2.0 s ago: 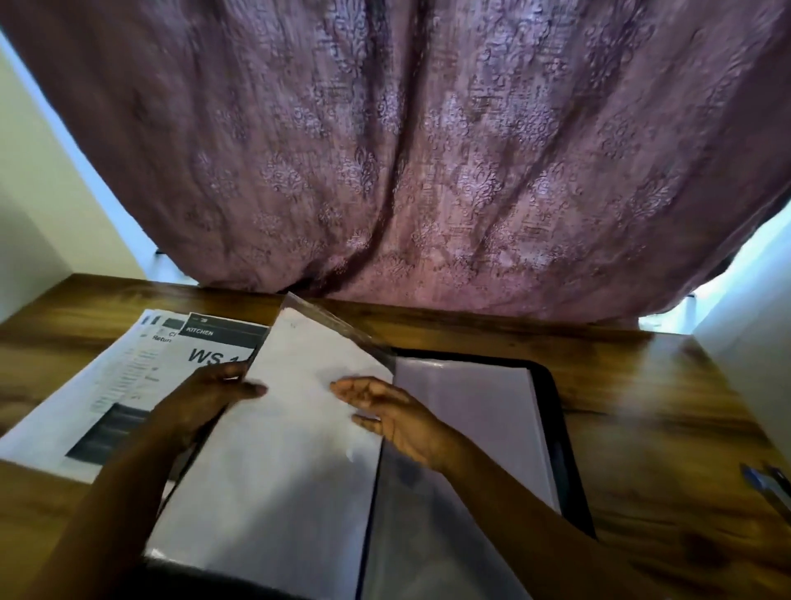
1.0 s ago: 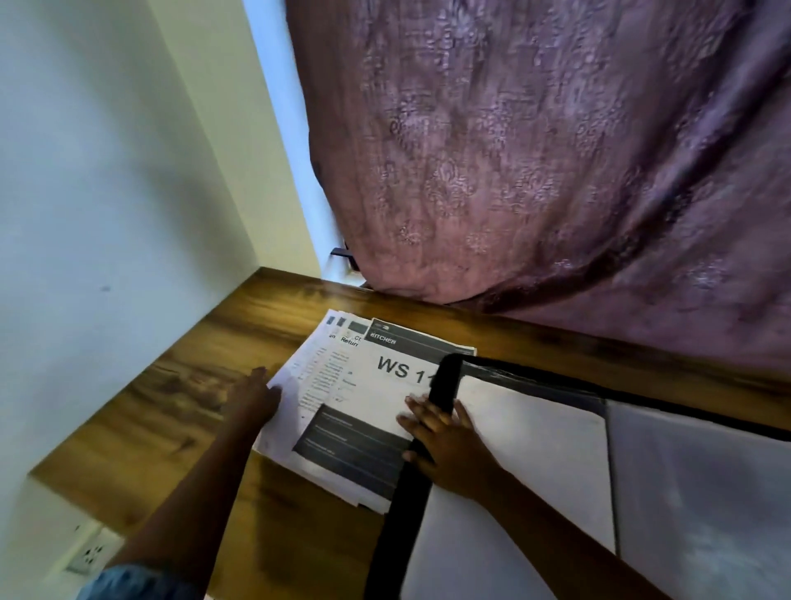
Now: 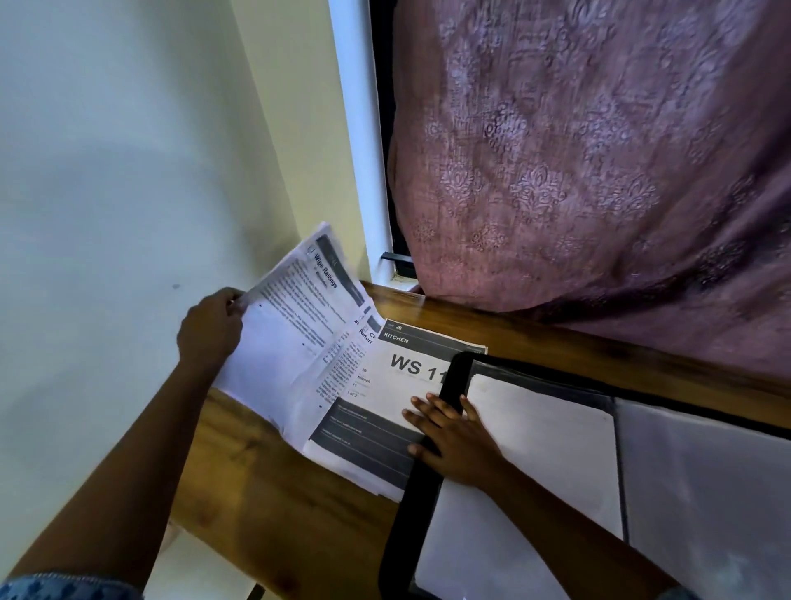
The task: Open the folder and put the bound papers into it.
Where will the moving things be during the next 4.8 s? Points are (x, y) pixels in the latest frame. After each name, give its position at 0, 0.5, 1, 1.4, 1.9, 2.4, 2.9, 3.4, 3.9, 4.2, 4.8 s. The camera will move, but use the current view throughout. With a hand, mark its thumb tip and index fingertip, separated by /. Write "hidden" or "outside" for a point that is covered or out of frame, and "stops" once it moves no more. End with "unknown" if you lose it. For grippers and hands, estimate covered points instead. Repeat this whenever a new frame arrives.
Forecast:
Wipe Railings printed sheet: (290, 328) (387, 263) (644, 395) (785, 474) outside outside outside outside (781, 361) (785, 387) (772, 413)
clear plastic sleeve: (711, 507) (711, 507) (711, 507) (711, 507) (711, 507) (681, 569) (690, 576) (694, 566) (698, 561) (701, 556) (706, 556)
left hand: (238, 303)/(242, 296) (287, 250)/(298, 257) (548, 366)/(584, 390) (743, 455)/(690, 393) (688, 445)/(647, 403) (656, 435)/(633, 422) (665, 426)/(636, 417) (663, 424)/(642, 422) (672, 412)/(641, 414) (673, 411)/(655, 410) (682, 389)/(663, 357)
right hand: (411, 442)/(403, 406) (444, 312)/(441, 296) (652, 414)/(647, 381) (751, 430)/(729, 420) outside outside outside outside (751, 361)/(745, 344) (754, 380)/(737, 362) (774, 412)/(747, 395)

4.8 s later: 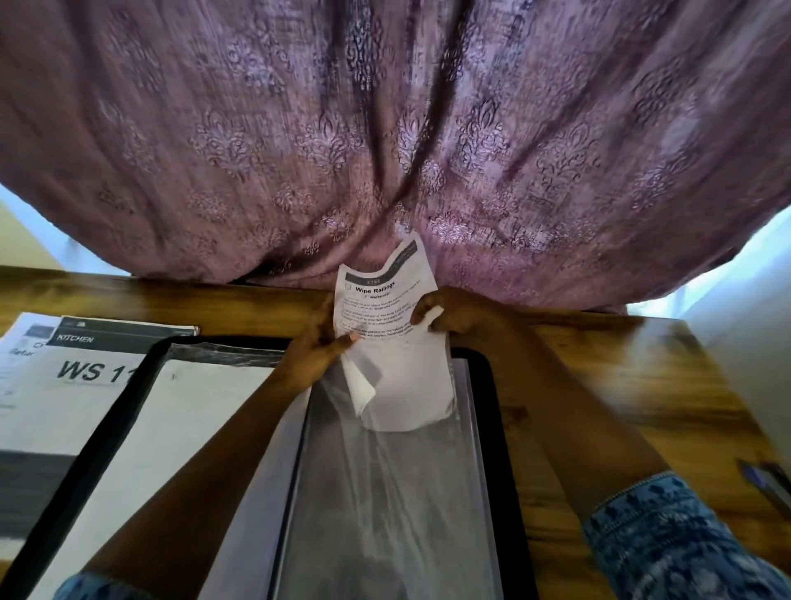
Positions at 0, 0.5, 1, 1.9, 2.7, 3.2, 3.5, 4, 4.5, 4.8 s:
Wipe Railings printed sheet: (395, 343) (389, 351) (389, 351) (387, 349) (391, 364) (391, 470) (384, 506) (390, 504) (385, 511) (204, 526)
clear plastic sleeve: (389, 476) (391, 474) (394, 484) (394, 484) (394, 484) (394, 484) (394, 484) (391, 497) (385, 511) (200, 532)
left hand: (356, 333)/(351, 304) (333, 347)/(324, 345) (335, 357)/(330, 329) (336, 356)/(326, 324) (335, 353)/(320, 324) (333, 353)/(320, 325) (335, 353)/(321, 323) (326, 363)/(329, 345) (328, 481)/(347, 476) (135, 517)/(216, 460)
right hand: (434, 335)/(414, 326) (439, 338)/(440, 307) (360, 406)/(379, 368) (449, 397)/(486, 371) (377, 286)/(376, 282) (375, 350)/(370, 349) (369, 380)/(366, 377) (426, 366)/(433, 361) (457, 387)/(441, 482) (304, 462)/(262, 462)

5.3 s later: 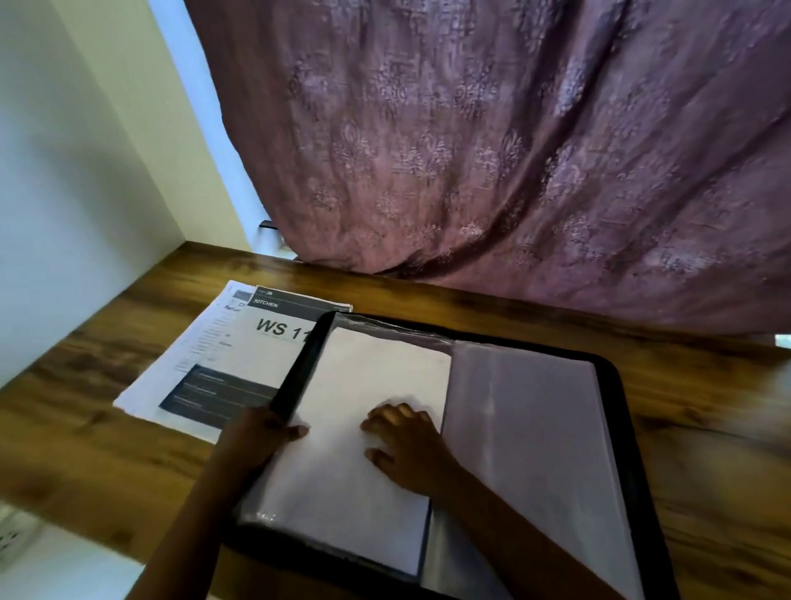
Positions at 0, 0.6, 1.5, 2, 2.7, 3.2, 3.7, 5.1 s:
Wipe Railings printed sheet: (358, 439) (315, 406) stops
Bed Linen Organization printed sheet: (161, 371) (168, 363) (157, 344) (88, 269) (319, 342) (459, 428) (551, 418) (597, 235)
clear plastic sleeve: (358, 439) (315, 406) stops
clear plastic sleeve: (531, 464) (531, 464) (531, 464) (531, 464) (531, 464) (531, 464) (531, 464) (476, 448)
left hand: (307, 428)/(286, 436) (161, 360)/(154, 350) (149, 331)/(141, 329) (20, 237)/(23, 237) (290, 308)/(297, 311) (460, 466)/(473, 433) (461, 363)/(450, 334) (475, 354)/(475, 349)
right hand: (366, 449)/(364, 428) (273, 406)/(284, 362) (264, 397)/(276, 362) (243, 389)/(260, 348) (384, 367)/(403, 322) (482, 387)/(465, 400) (552, 392)/(561, 382) (552, 272)/(565, 256)

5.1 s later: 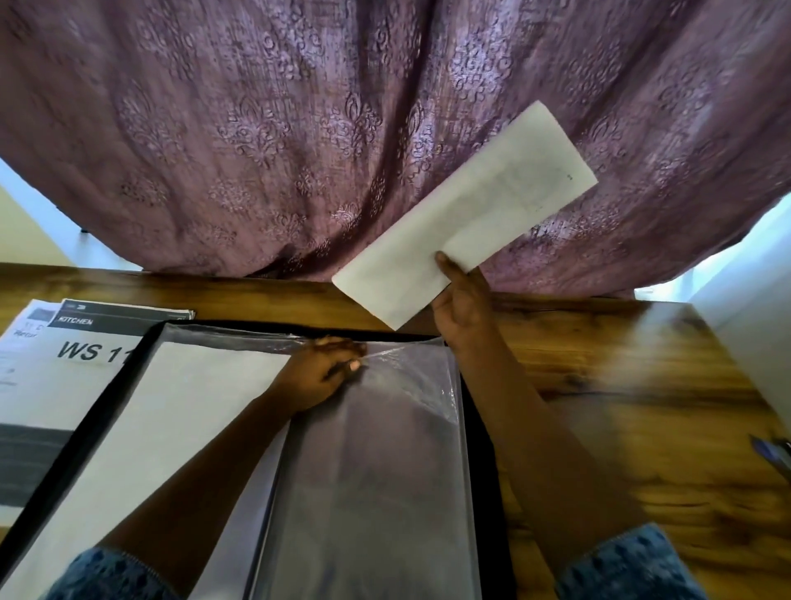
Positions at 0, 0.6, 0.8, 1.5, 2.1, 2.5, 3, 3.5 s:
Bed Linen Organization printed sheet: (463, 216) (430, 271) (422, 279) (406, 340) (384, 353) (372, 354) (384, 358) (384, 356)
left hand: (360, 363)/(366, 352) (339, 345)/(339, 347) (343, 338)/(346, 343) (329, 361)/(326, 340) (307, 344)/(312, 311) (313, 349)/(312, 319) (322, 357)/(321, 331) (296, 357)/(298, 345)
right hand: (429, 259)/(441, 240) (424, 295)/(432, 282) (419, 303)/(425, 287) (399, 289)/(421, 301) (341, 326)/(352, 339) (335, 365)/(319, 342) (414, 343)/(436, 346) (378, 330)/(365, 330)

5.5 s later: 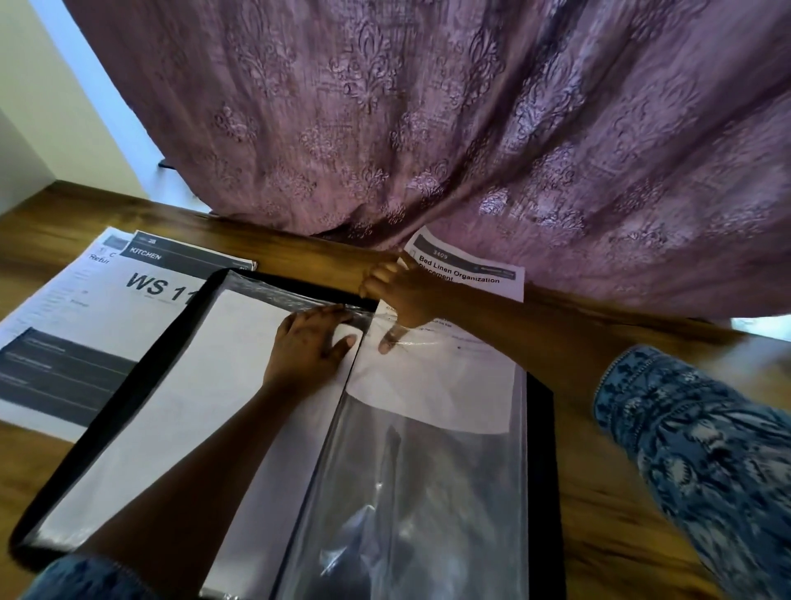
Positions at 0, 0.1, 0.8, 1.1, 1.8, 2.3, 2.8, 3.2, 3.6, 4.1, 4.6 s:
Bed Linen Organization printed sheet: hidden (445, 338) (445, 332) (448, 334) (445, 343) (428, 423) (424, 484) (426, 484) (432, 491) (198, 451) (125, 488)
clear plastic sleeve: (414, 458) (414, 458) (414, 458) (414, 458) (414, 458) (414, 458) (414, 458) (429, 474) (433, 489) (183, 461) (125, 488)
left hand: (351, 334)/(349, 311) (354, 332)/(350, 311) (373, 358)/(369, 317) (377, 368)/(381, 322) (382, 368)/(376, 311) (381, 362)/(376, 312) (376, 360)/(377, 314) (372, 352)/(373, 313) (368, 386)/(368, 379) (114, 409)/(155, 403) (87, 437)/(80, 447)

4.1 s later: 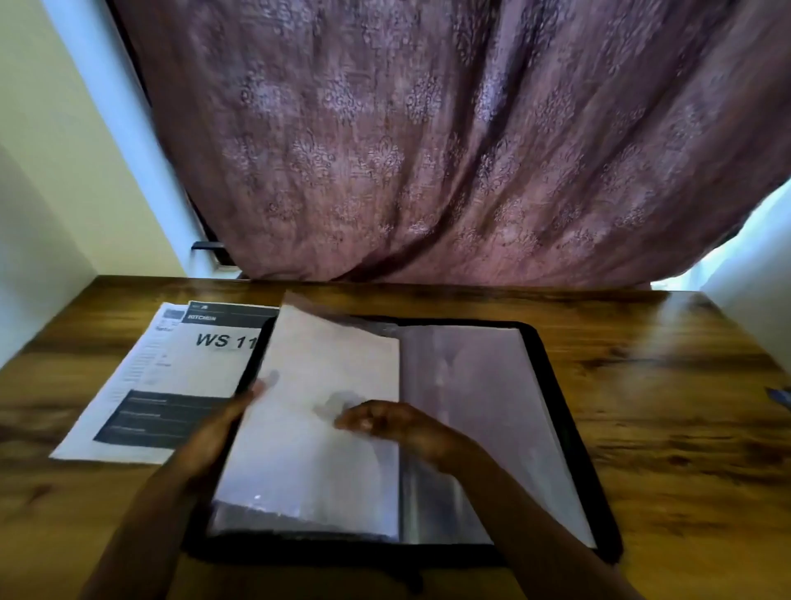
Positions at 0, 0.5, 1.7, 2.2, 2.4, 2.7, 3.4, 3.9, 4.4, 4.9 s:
Bed Linen Organization printed sheet: (319, 418) (293, 435) stops
Charging Small Items printed sheet: (130, 377) (130, 377) (115, 368) (77, 259) (183, 271) (320, 337) (488, 390) (501, 400) (500, 403) (521, 311)
clear plastic sleeve: (319, 418) (293, 435) stops
clear plastic sleeve: (482, 427) (482, 427) (482, 427) (482, 427) (482, 427) (482, 427) (482, 427) (482, 427) (474, 390) (478, 384)
left hand: (274, 388)/(287, 389) (213, 447)/(212, 454) (84, 370)/(71, 371) outside (75, 285)/(78, 284) (257, 342)/(265, 334) (487, 401)/(481, 367) (425, 341)/(407, 329) (435, 337)/(412, 341) (421, 337)/(427, 323)
right hand: (358, 429)/(347, 423) (328, 437)/(327, 431) (265, 413)/(283, 390) (255, 409)/(270, 371) (290, 329)/(287, 328) (349, 349)/(395, 296) (498, 359)/(499, 355) (512, 357)/(522, 353) (513, 359)/(523, 357) (527, 312)/(534, 307)

